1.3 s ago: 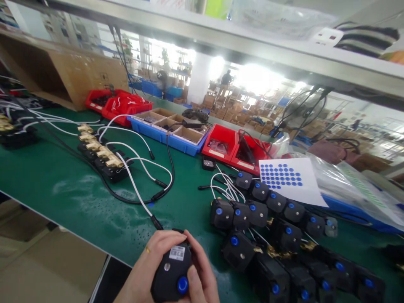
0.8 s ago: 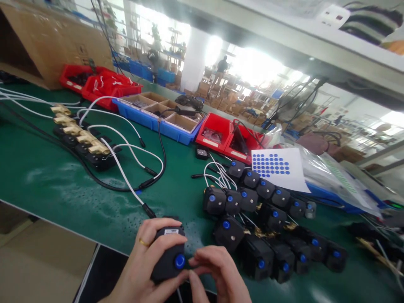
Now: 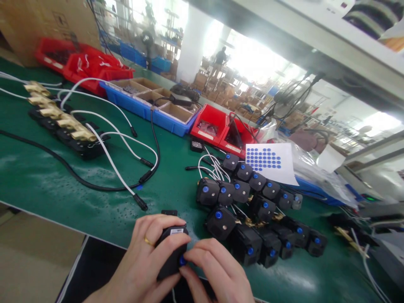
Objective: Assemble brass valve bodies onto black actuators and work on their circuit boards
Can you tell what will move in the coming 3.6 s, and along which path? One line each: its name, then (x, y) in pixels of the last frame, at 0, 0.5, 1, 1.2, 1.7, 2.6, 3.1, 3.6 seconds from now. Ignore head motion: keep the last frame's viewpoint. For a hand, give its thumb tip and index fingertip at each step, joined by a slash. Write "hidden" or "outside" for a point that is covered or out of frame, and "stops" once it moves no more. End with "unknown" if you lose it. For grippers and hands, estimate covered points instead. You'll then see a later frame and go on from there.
black actuator with brass valve: (172, 252) (175, 250) (175, 248) (175, 246) (177, 247) (177, 244) stops

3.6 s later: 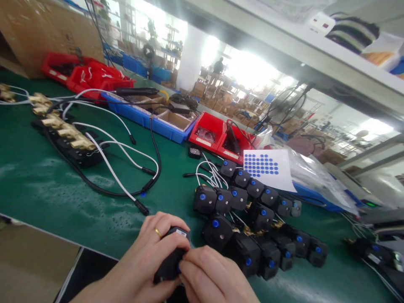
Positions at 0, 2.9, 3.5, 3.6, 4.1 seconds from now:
black actuator with brass valve: (172, 253) (166, 224) (169, 229) stops
black electric screwdriver with red-taped cord: (232, 139) (255, 151) (289, 189) (278, 186) (275, 180)
left hand: (172, 267)/(188, 257) (173, 227)/(176, 224) (174, 235)/(178, 234) stops
right hand: (182, 275)/(175, 273) (273, 94)/(253, 112) unknown

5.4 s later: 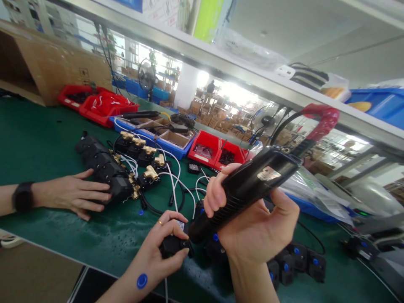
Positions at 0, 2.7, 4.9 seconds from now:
blue round sticker: (142, 281) hidden (120, 259)
black actuator with brass valve: (175, 242) (169, 240) (149, 232)
black electric screwdriver with red-taped cord: (245, 192) (224, 150) (224, 150)
left hand: (180, 246)/(179, 247) (177, 244)/(177, 240) (151, 241)/(160, 233)
right hand: (283, 179)/(230, 174) (207, 166)/(201, 165) (165, 244)/(164, 238)

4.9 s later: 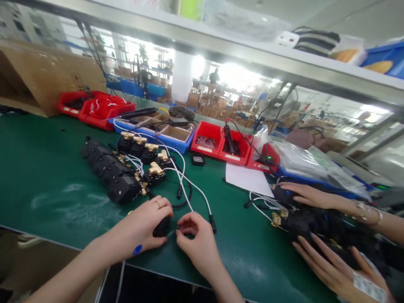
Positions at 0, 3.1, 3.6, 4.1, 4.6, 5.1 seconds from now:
blue round sticker: (138, 250) hidden hidden hidden (145, 242) (155, 246)
black actuator with brass valve: (162, 224) hidden hidden hidden (186, 232) (190, 232)
black electric screwdriver with yellow-taped cord: (139, 113) (130, 117) (141, 100) (198, 47) (296, 165) (246, 165)
right hand: (178, 234)/(176, 229) (128, 97)/(131, 100) (128, 78)/(129, 84) outside/(134, 5) (322, 125)/(274, 137) (266, 140)/(232, 154)

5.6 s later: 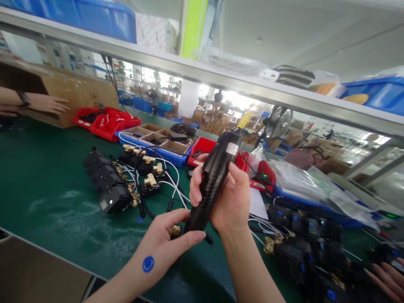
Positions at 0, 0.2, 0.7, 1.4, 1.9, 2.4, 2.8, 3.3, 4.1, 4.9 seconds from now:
blue round sticker: (148, 264) (141, 261) (143, 264) (132, 267) (136, 256) (138, 257) (139, 258) (135, 249) (138, 244) (138, 243)
black actuator with brass valve: (177, 238) (177, 237) (173, 242) (169, 247) (171, 247) stops
black electric screwdriver with yellow-taped cord: (213, 181) (213, 180) (208, 195) (238, 202) (213, 195) (210, 198) (205, 195) (240, 178) (217, 177) (211, 176)
left hand: (206, 231)/(205, 228) (208, 235)/(210, 231) (205, 253)/(208, 246) (174, 232)/(180, 224) (179, 232)/(183, 235) (180, 233)/(183, 237) (181, 233)/(185, 238) (178, 231)/(184, 233) stops
right hand: (231, 158)/(204, 161) (230, 160)/(201, 158) (225, 158)/(194, 169) (288, 198)/(206, 202) (247, 186)/(190, 200) (240, 191)/(183, 202) (219, 200)/(182, 209) (274, 167)/(208, 184) (237, 172)/(198, 186) (222, 170)/(191, 191)

